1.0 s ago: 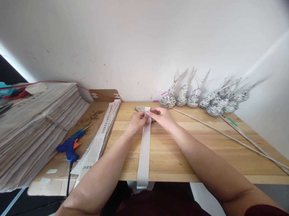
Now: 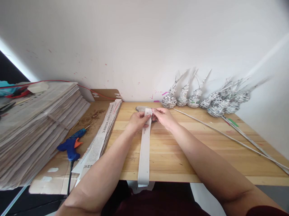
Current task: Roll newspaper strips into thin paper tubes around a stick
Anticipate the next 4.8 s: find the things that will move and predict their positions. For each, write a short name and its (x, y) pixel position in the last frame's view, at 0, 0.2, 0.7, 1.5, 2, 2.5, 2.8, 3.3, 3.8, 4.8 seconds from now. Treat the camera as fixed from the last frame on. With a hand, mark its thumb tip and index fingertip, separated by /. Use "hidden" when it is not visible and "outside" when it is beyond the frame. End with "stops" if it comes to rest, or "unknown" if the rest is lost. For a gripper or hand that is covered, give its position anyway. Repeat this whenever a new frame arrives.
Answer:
grey cloth rag: (142, 110) (142, 110) (142, 110) (142, 110) (142, 110) (152, 113) (153, 111) (146, 109) stops
right hand: (150, 109)/(151, 114) (149, 112)/(149, 114) (149, 110)/(152, 114) (150, 111)/(150, 113) (150, 109)/(152, 113) (155, 113)/(157, 116) (158, 109)/(159, 112) (153, 108)/(152, 112) (150, 111)/(152, 113) (150, 111)/(155, 114)

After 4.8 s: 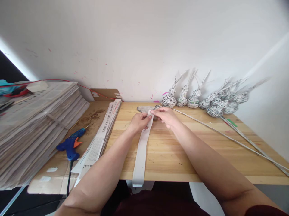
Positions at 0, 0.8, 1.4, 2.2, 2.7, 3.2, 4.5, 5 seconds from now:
left hand: (153, 117)/(153, 120) (153, 117)/(151, 120) (154, 119)/(153, 121) (157, 122)/(156, 121) (156, 116)/(155, 120) (156, 116)/(155, 120) (158, 118)/(157, 123) (160, 120)/(158, 124)

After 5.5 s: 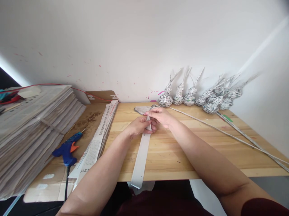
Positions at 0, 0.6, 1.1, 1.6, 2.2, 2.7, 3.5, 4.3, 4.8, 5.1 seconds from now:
newspaper strip: (144, 146) (142, 146) (140, 146) (142, 146) (141, 146) (141, 146) (142, 144) (140, 138) (139, 136) (142, 136)
left hand: (156, 120)/(156, 124) (157, 121)/(157, 125) (157, 121)/(156, 126) (157, 121)/(156, 126) (156, 121)/(156, 125) (157, 121)/(156, 126) (157, 121)/(157, 127) (146, 112)/(149, 115) (137, 108)/(140, 109) (140, 111)/(144, 111)
right hand: (145, 113)/(146, 116) (146, 111)/(148, 114) (146, 111)/(150, 114) (147, 110)/(150, 114) (148, 110)/(149, 113) (149, 107)/(149, 111) (150, 107)/(150, 110) (146, 110)/(146, 112) (143, 115)/(147, 116) (142, 120)/(145, 119)

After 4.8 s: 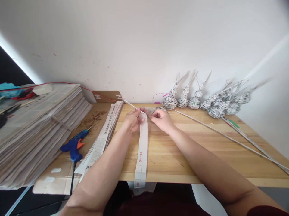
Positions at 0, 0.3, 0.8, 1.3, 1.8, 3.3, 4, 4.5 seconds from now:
newspaper strip: (143, 137) (145, 137) (148, 141) (150, 142) (150, 142) (150, 142) (150, 142) (146, 135)
left hand: (142, 109)/(145, 110) (144, 112)/(148, 112) (156, 119)/(160, 122) (162, 123)/(163, 128) (161, 123)/(163, 128) (163, 125)/(163, 130) (163, 125)/(164, 130) (145, 111)/(149, 112)
right hand: (148, 116)/(151, 117) (147, 121)/(150, 121) (152, 112)/(147, 115) (153, 112)/(152, 114) (153, 111)/(153, 114) (153, 112)/(155, 115) (152, 112)/(152, 116) (148, 117)/(150, 116)

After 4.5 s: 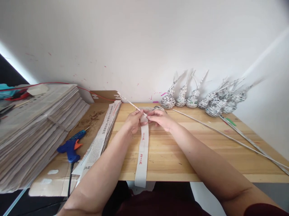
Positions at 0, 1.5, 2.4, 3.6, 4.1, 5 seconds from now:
left hand: (144, 110)/(148, 112) (149, 113)/(147, 115) (158, 124)/(156, 123) (148, 113)/(147, 112) (148, 113)/(147, 113) (146, 112)/(145, 114)
right hand: (146, 116)/(148, 116) (145, 117)/(149, 118) (150, 111)/(149, 113) (149, 114)/(148, 114) (149, 114)/(149, 115) (150, 116)/(144, 115)

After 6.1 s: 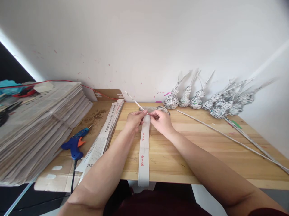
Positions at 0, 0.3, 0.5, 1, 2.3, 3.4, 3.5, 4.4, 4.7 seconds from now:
newspaper strip: (145, 133) (144, 133) (145, 133) (143, 134) (149, 136) (152, 137) stops
left hand: (149, 111)/(147, 113) (148, 110)/(146, 113) (149, 111)/(148, 114) (150, 112)/(148, 115) (159, 120)/(158, 122) (162, 124)/(161, 125) (162, 124)/(161, 125) (163, 127)/(162, 127) (163, 127)/(162, 127)
right hand: (151, 117)/(149, 116) (150, 118)/(148, 116) (149, 115)/(149, 117) (149, 118)/(153, 123) (154, 110)/(149, 114) (155, 112)/(152, 115) stops

